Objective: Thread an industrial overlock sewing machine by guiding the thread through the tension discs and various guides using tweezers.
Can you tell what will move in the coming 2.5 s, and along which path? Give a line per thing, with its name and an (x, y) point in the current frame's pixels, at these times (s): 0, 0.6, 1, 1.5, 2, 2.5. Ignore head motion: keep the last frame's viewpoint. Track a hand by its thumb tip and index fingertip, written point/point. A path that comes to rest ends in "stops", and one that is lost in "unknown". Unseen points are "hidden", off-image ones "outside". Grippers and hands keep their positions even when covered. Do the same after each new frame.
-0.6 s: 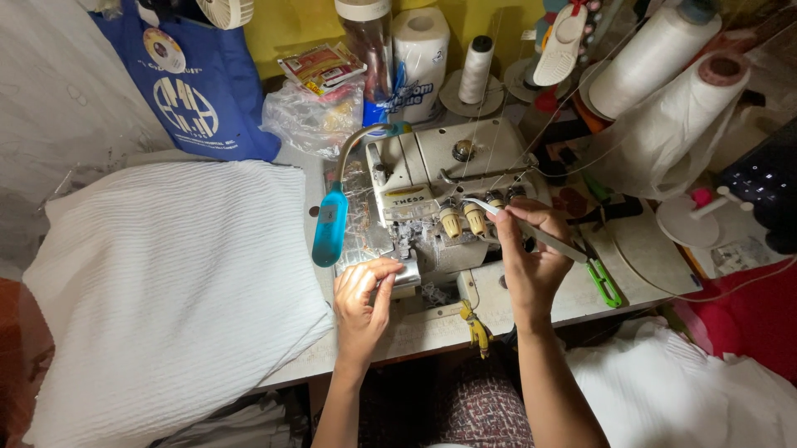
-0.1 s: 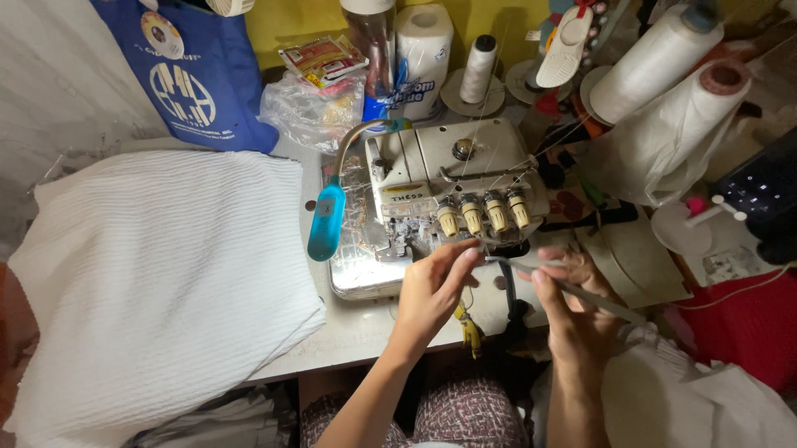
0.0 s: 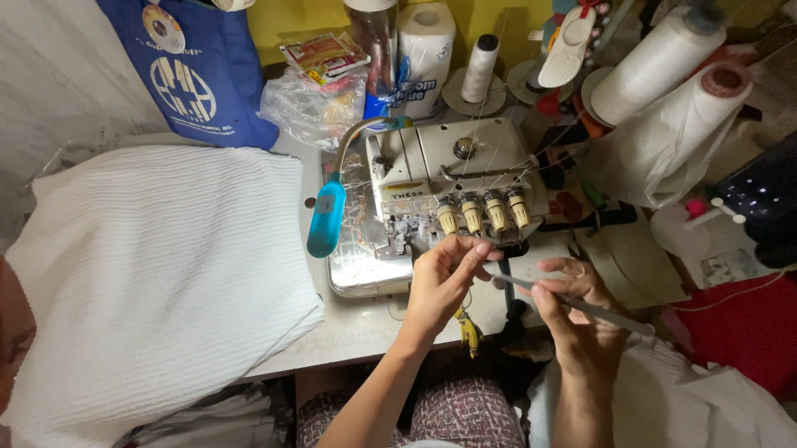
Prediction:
metal tweezers: (573, 302) (529, 223) (545, 213) (551, 219) (533, 221) (543, 221)
left hand: (484, 247)/(490, 251) (512, 265)/(513, 268) (500, 265)/(502, 266) (496, 265)/(498, 263) (498, 264)/(500, 263) (490, 262)/(493, 260)
right hand: (538, 293)/(544, 295) (493, 212)/(500, 210) (504, 206)/(511, 200) (508, 209)/(516, 201) (494, 210)/(500, 206) (502, 213)/(506, 207)

